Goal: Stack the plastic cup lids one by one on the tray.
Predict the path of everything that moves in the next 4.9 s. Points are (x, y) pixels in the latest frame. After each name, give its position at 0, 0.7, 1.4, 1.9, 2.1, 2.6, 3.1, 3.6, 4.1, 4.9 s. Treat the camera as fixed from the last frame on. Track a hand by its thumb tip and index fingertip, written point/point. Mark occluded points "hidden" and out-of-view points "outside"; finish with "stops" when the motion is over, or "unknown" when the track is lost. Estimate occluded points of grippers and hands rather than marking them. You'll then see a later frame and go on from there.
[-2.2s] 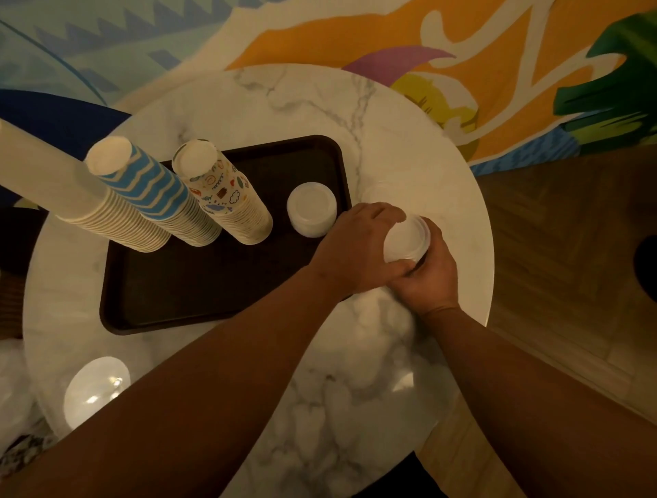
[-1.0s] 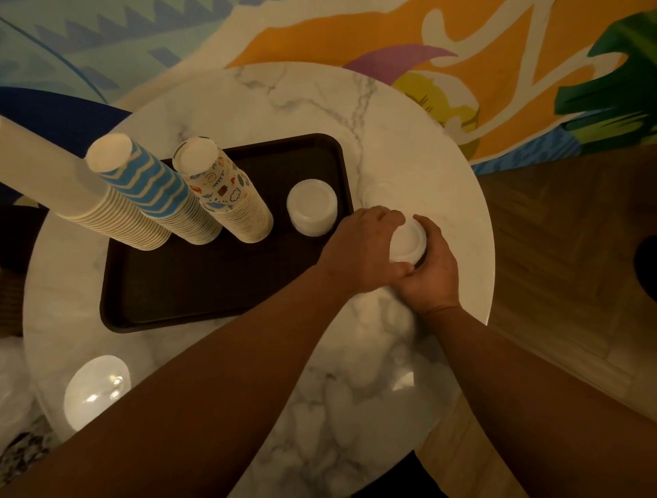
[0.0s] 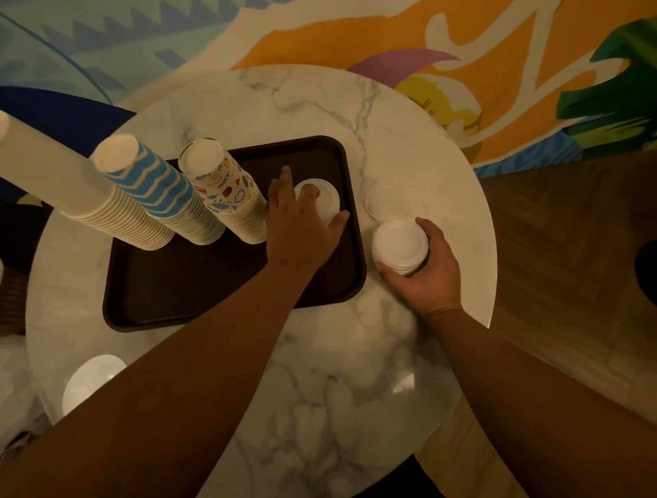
clear plastic cup lid: hidden (405, 244) (319, 199) (315, 199) (315, 199) hidden hidden hidden hidden hidden
clear plastic cup lid: hidden hidden hidden hidden (406, 245) (391, 220) (318, 199) (322, 203) (322, 203) hidden
clear plastic cup lid: hidden hidden hidden hidden hidden hidden hidden hidden (400, 243) (314, 194)
left hand: (344, 213)/(315, 191) (413, 263)/(401, 223) (339, 211)/(314, 189) (399, 245)/(383, 213) (417, 266)/(405, 225) (398, 242)/(382, 206) (336, 209)/(315, 185) (411, 267)/(405, 225) (409, 264)/(399, 224) (331, 206)/(309, 179)
right hand: (373, 265)/(415, 221) (388, 257)/(412, 224) (374, 265)/(416, 223) (378, 260)/(412, 224) (391, 258)/(412, 223) (375, 260)/(409, 223) (373, 267)/(411, 223) (386, 260)/(412, 222) (381, 263)/(412, 219) (372, 267)/(413, 219)

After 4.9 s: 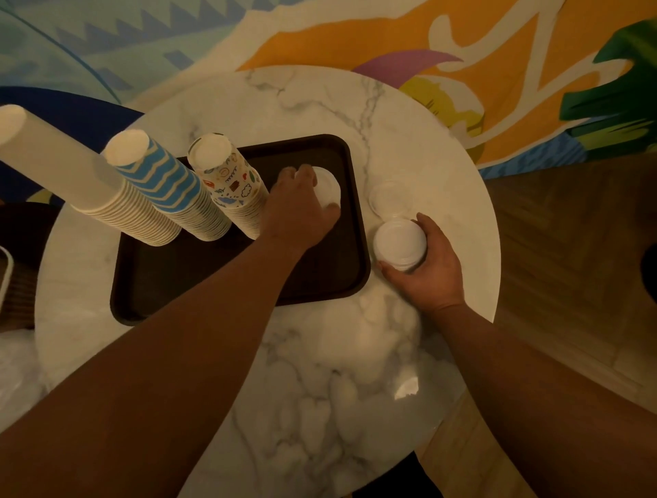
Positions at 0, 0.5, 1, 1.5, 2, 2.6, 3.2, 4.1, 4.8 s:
stack of translucent plastic lids: (399, 244) (401, 244) (416, 247) (413, 241) (344, 238) (397, 231) (410, 218) (385, 189) (402, 203)
clear plastic cup lid: hidden hidden hidden hidden (322, 230) (321, 184) (321, 181) hidden hidden
clear plastic cup lid: hidden hidden hidden hidden hidden hidden hidden (348, 201) (322, 180)
left hand: (336, 201)/(314, 175) (391, 227)/(373, 199) (420, 269)/(410, 230) (423, 257)/(399, 233) (328, 222)/(329, 230) (338, 198)/(318, 165) (336, 195)/(314, 167) (349, 166)/(349, 168) (333, 195)/(322, 168)
right hand: (376, 262)/(417, 215) (373, 266)/(418, 215) (388, 272)/(421, 221) (378, 274)/(425, 200) (306, 269)/(335, 194) (360, 257)/(390, 194) (379, 249)/(399, 184) (352, 215)/(369, 155) (368, 226)/(387, 171)

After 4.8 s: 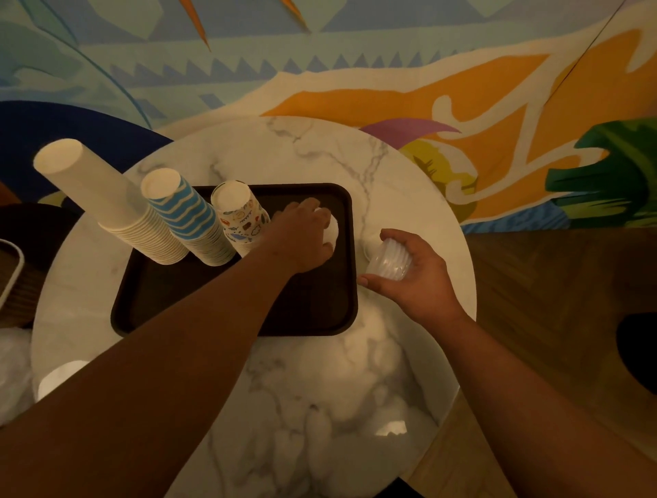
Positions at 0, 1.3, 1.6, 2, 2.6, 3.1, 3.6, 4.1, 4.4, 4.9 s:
stack of translucent plastic lids: (390, 261) (396, 263) (398, 265) (394, 263) (388, 246) (378, 233) (397, 215) (388, 244) (387, 244) (394, 226)
clear plastic cup lid: hidden hidden hidden hidden hidden hidden (351, 218) (324, 225) (323, 226) hidden
left hand: (332, 242)/(325, 217) (333, 242)/(334, 204) (332, 248)/(336, 212) (329, 259)/(337, 214) (399, 245)/(387, 247) (400, 217)/(395, 222) (358, 199)/(356, 201) (331, 241)/(325, 200) (342, 232)/(327, 203) (368, 198)/(363, 209)
right hand: (359, 278)/(381, 230) (364, 283)/(388, 234) (365, 284)/(388, 236) (361, 283)/(385, 235) (351, 276)/(375, 203) (354, 267)/(371, 190) (369, 242)/(391, 189) (365, 266)/(389, 217) (364, 266)/(387, 213) (365, 253)/(388, 200)

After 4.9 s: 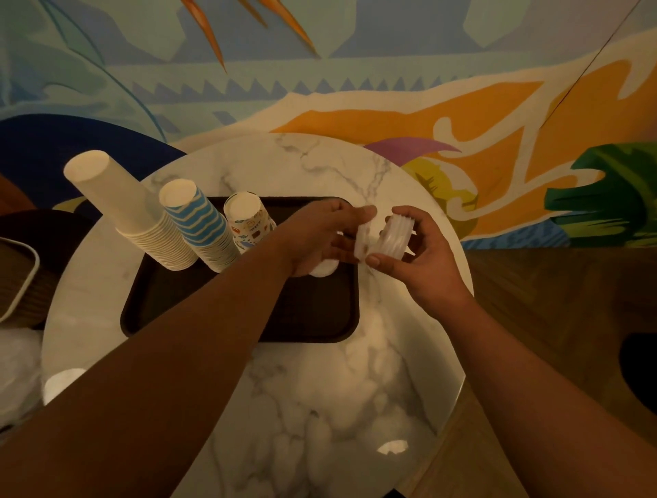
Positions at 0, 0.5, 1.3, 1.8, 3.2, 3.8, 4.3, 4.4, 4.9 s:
stack of translucent plastic lids: (395, 237) (392, 255) (393, 236) (396, 252) (394, 252) (385, 237) (395, 254) (396, 255) (367, 236)
clear plastic cup lid: (362, 239) (330, 233) hidden hidden hidden hidden hidden hidden hidden
clear plastic cup lid: hidden hidden (361, 243) (329, 233) hidden hidden hidden hidden hidden
clear plastic cup lid: hidden hidden hidden hidden hidden (373, 240) (330, 229) (331, 231) hidden
left hand: (371, 211)/(366, 221) (339, 253)/(337, 210) (377, 216)/(372, 221) (336, 249)/(333, 207) (337, 249)/(334, 211) (385, 228)/(376, 237) (339, 247)/(334, 202) (339, 249)/(334, 205) (382, 228)/(368, 233)
right hand: (368, 262)/(390, 212) (366, 274)/(391, 228) (365, 260)/(388, 212) (369, 272)/(391, 225) (364, 273)/(388, 222) (357, 265)/(384, 201) (367, 271)/(393, 221) (367, 271)/(393, 222) (333, 257)/(363, 203)

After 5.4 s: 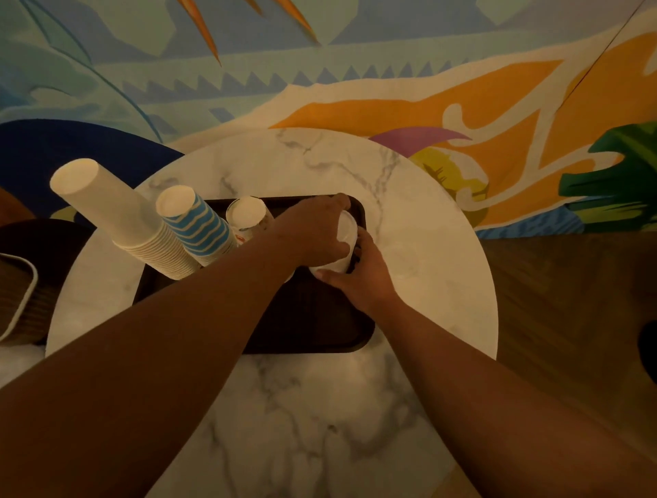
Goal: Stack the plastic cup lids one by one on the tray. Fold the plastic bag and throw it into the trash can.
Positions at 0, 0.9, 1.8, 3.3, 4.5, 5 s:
clear plastic cup lid: hidden (410, 257) (420, 215) (340, 229) hidden hidden
left hand: (348, 243)/(347, 199) (419, 264)/(412, 238) (410, 206)/(402, 169) (352, 255)/(337, 196) outside outside
right hand: (310, 272)/(349, 228) (408, 306)/(431, 271) (444, 217)/(437, 217) (319, 272)/(350, 217) outside (1, 370)/(47, 347)

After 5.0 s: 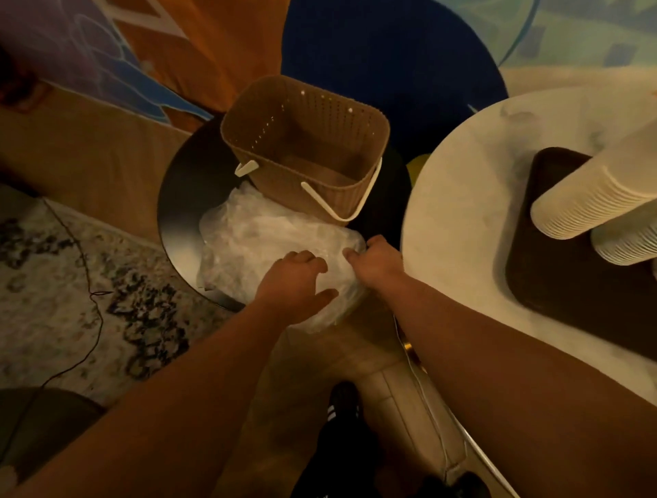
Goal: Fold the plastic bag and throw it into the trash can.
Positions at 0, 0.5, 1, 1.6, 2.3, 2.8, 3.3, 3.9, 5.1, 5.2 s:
clear plastic bag: (298, 262) (293, 269) (506, 341) outside outside outside outside outside outside outside
left hand: (336, 289)/(324, 266) (308, 285)/(298, 260) (525, 340)/(476, 304) (602, 400)/(526, 369) (575, 393)/(537, 339) (563, 355)/(525, 315) outside (604, 403)/(577, 344) outside/(563, 485) (560, 486)/(549, 459)
right hand: (347, 248)/(369, 242) (332, 231)/(324, 232) (539, 291)/(535, 283) outside outside outside outside outside outside outside

